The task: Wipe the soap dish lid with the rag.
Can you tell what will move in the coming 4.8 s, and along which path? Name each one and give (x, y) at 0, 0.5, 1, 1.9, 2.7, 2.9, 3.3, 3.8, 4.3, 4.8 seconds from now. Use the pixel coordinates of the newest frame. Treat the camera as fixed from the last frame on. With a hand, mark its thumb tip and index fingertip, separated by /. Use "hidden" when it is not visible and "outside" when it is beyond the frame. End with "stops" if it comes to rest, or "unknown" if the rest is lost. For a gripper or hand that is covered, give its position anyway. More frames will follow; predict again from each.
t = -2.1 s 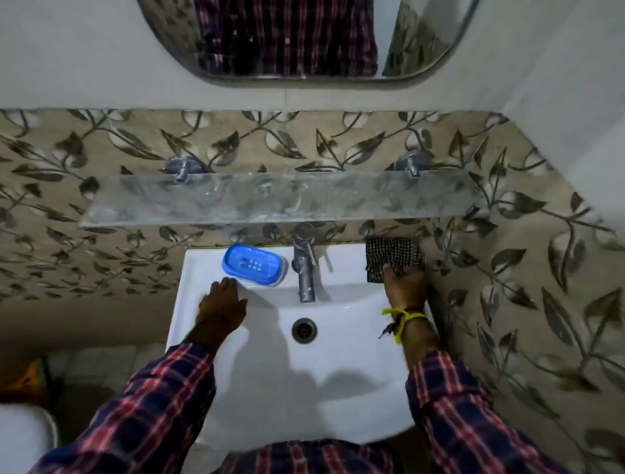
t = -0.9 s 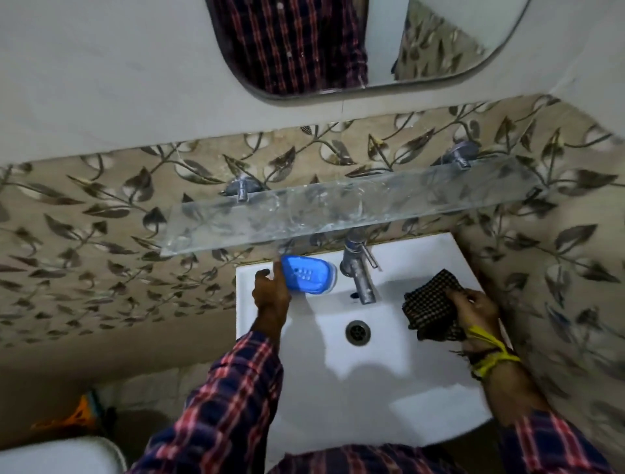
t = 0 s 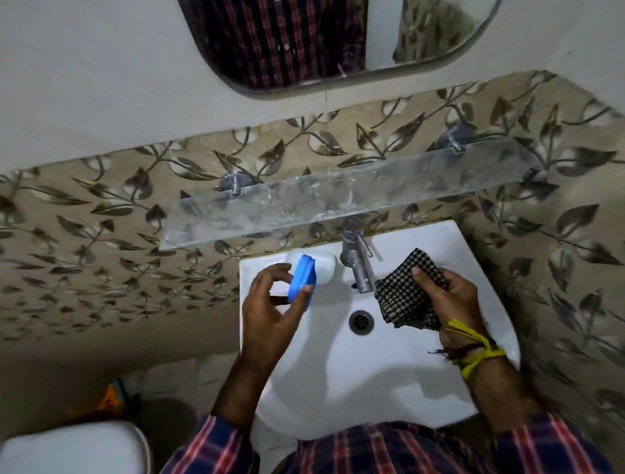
blue plastic soap dish lid: (303, 280) (328, 302) (352, 308) (356, 288) (370, 295) (370, 289) (373, 288) (366, 285) (364, 279) (364, 275)
black and white checkered rag: (410, 291) (416, 280) (423, 298) (438, 307) (403, 317) (403, 306) (407, 302) (402, 312) (397, 325) (398, 332)
left hand: (305, 284)/(294, 280) (310, 263)/(330, 271) (329, 276)/(361, 286) (341, 256)/(366, 257) (373, 263)/(382, 251) (371, 258)/(380, 245) (374, 256)/(381, 241) (365, 252)/(372, 238) (359, 246)/(373, 233) (357, 239)/(367, 226)
right hand: (412, 270)/(413, 275) (410, 255)/(413, 261) (427, 260)/(410, 265) (420, 276)/(416, 271) (383, 277)/(364, 271) (381, 265)/(361, 262) (382, 265)/(362, 263) (373, 279)/(361, 275) (364, 297)/(356, 291) (362, 304)/(360, 297)

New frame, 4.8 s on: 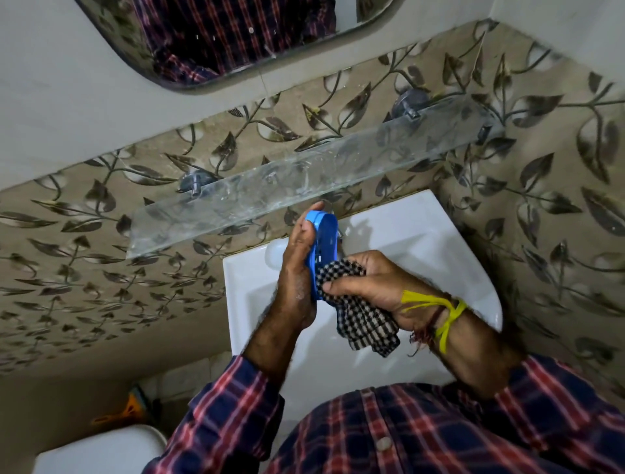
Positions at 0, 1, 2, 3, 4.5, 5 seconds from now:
blue plastic soap dish lid: (323, 256) (312, 255) (322, 243) (313, 246) (313, 248) (325, 255)
black and white checkered rag: (359, 307) (353, 307) (368, 276) (351, 289) (361, 291) (371, 287)
left hand: (311, 221)/(324, 206) (295, 213)/(327, 220) (324, 253)/(313, 204) (289, 212)/(324, 196) (284, 226)/(281, 199) (325, 256)/(324, 216)
right hand: (323, 285)/(320, 278) (315, 296)/(320, 291) (327, 248)/(318, 247) (312, 266)/(310, 259) (324, 267)/(332, 267) (330, 257)/(320, 255)

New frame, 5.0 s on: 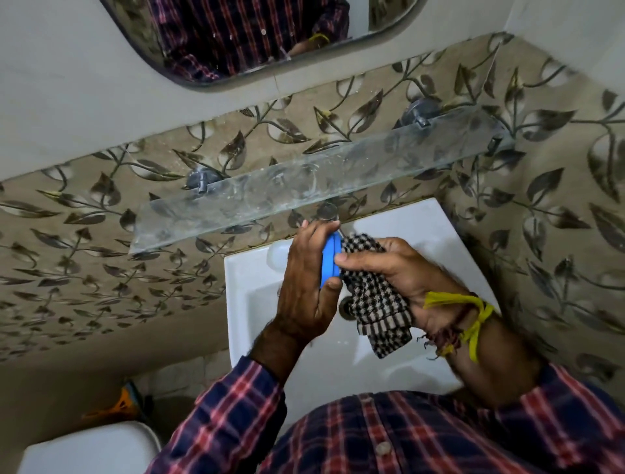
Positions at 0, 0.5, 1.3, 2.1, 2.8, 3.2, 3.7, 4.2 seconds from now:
blue plastic soap dish lid: (331, 260) (330, 275) (321, 281) (332, 297) (329, 292) (332, 294) (327, 289) (330, 284)
black and white checkered rag: (376, 294) (361, 297) (378, 277) (336, 281) (331, 290) (332, 282) (332, 300) (336, 299)
left hand: (332, 261)/(332, 220) (319, 254)/(334, 232) (291, 244)/(333, 241) (298, 258)/(340, 254) (298, 254)/(343, 250) (299, 254)/(346, 254) (297, 250)/(343, 247) (304, 243)/(349, 247)
right hand: (336, 261)/(325, 259) (328, 264)/(324, 261) (348, 257)/(353, 253) (332, 290)/(319, 256) (340, 300)/(310, 268) (339, 292)/(312, 263) (341, 305)/(309, 287) (351, 300)/(318, 291)

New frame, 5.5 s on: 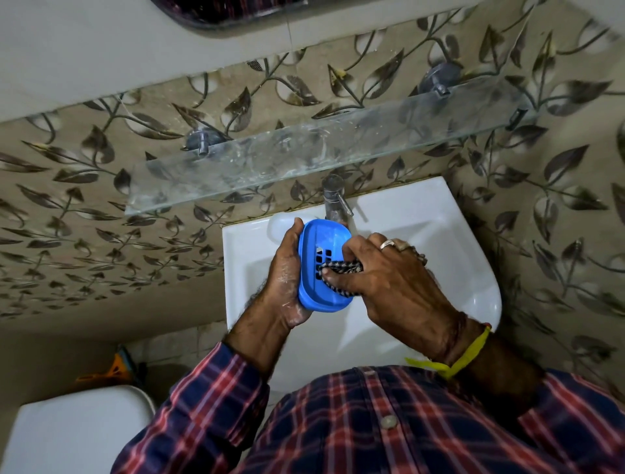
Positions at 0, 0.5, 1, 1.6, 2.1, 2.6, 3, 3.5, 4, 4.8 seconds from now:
blue plastic soap dish lid: (325, 265) (325, 262) (324, 257) (332, 263) (332, 266) (329, 262) (326, 263) (328, 264) (327, 260) (323, 239)
black and white checkered rag: (347, 275) (343, 277) (339, 269) (339, 243) (337, 246) (337, 234) (339, 238) (343, 243) (347, 271) (368, 299)
left hand: (298, 221)/(345, 238) (294, 220)/(343, 233) (292, 218)/(341, 222) (303, 224)/(350, 231) (306, 223)/(352, 231) (302, 221)/(349, 228) (299, 222)/(337, 223) (303, 220)/(335, 220) (301, 215)/(333, 214) (295, 205)/(327, 193)
right hand: (361, 280)/(327, 273) (356, 286)/(325, 273) (345, 271)/(328, 256) (344, 251)/(331, 221) (343, 251)/(328, 227) (348, 249)/(339, 224) (344, 245)/(336, 228) (346, 248)/(336, 235) (363, 275)/(340, 266) (354, 281)/(343, 265)

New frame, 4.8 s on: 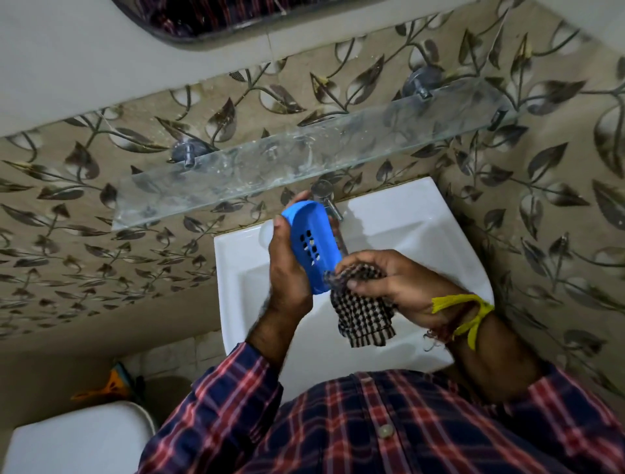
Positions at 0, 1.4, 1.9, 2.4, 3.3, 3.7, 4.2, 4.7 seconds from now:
blue plastic soap dish lid: (312, 246) (309, 247) (308, 246) (297, 240) (312, 282) (303, 278) (314, 267) (313, 273)
black and white checkered rag: (360, 304) (326, 281) (330, 274) (379, 270) (304, 243) (314, 258) (344, 247) (350, 258)
left hand: (283, 213)/(315, 200) (286, 202)/(320, 204) (284, 202)/(318, 203) (303, 207)/(300, 200) (312, 264)/(312, 260) (304, 265)/(308, 255) (313, 251)/(313, 247) (311, 258)/(305, 253)
right hand: (345, 287)/(333, 271) (343, 279)/(318, 286) (346, 278)/(323, 274) (391, 273)/(364, 266) (342, 257)/(307, 234) (344, 262)/(305, 229) (343, 250)/(334, 219) (358, 262)/(333, 235)

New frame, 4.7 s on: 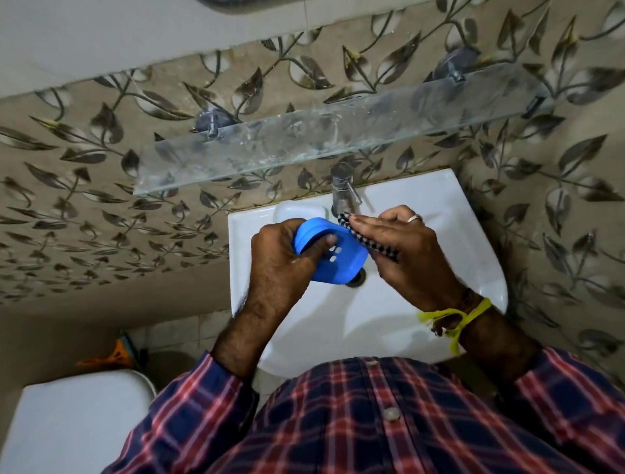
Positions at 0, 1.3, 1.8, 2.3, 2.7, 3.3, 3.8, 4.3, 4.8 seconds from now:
blue plastic soap dish lid: (331, 251) (332, 248) (326, 255) (328, 250) (309, 226) (297, 222) (324, 212) (325, 209) (312, 225)
black and white checkered rag: (369, 238) (359, 232) (344, 222) (343, 216) (349, 219) (351, 242) (357, 253) (368, 231) (389, 224)
left hand: (330, 236)/(324, 231) (336, 230)/(322, 240) (331, 232)/(326, 233) (332, 221)/(328, 220) (306, 199)/(301, 196) (277, 203)/(270, 198) (307, 202)/(303, 196) (292, 180)/(318, 195) (277, 192)/(322, 192)
right hand: (377, 243)/(354, 213) (363, 229)/(351, 198) (359, 224)/(335, 191) (345, 220)/(332, 190) (348, 222)/(340, 191) (343, 218)/(349, 195) (358, 218)/(367, 202) (365, 219)/(381, 196) (388, 215)/(387, 194)

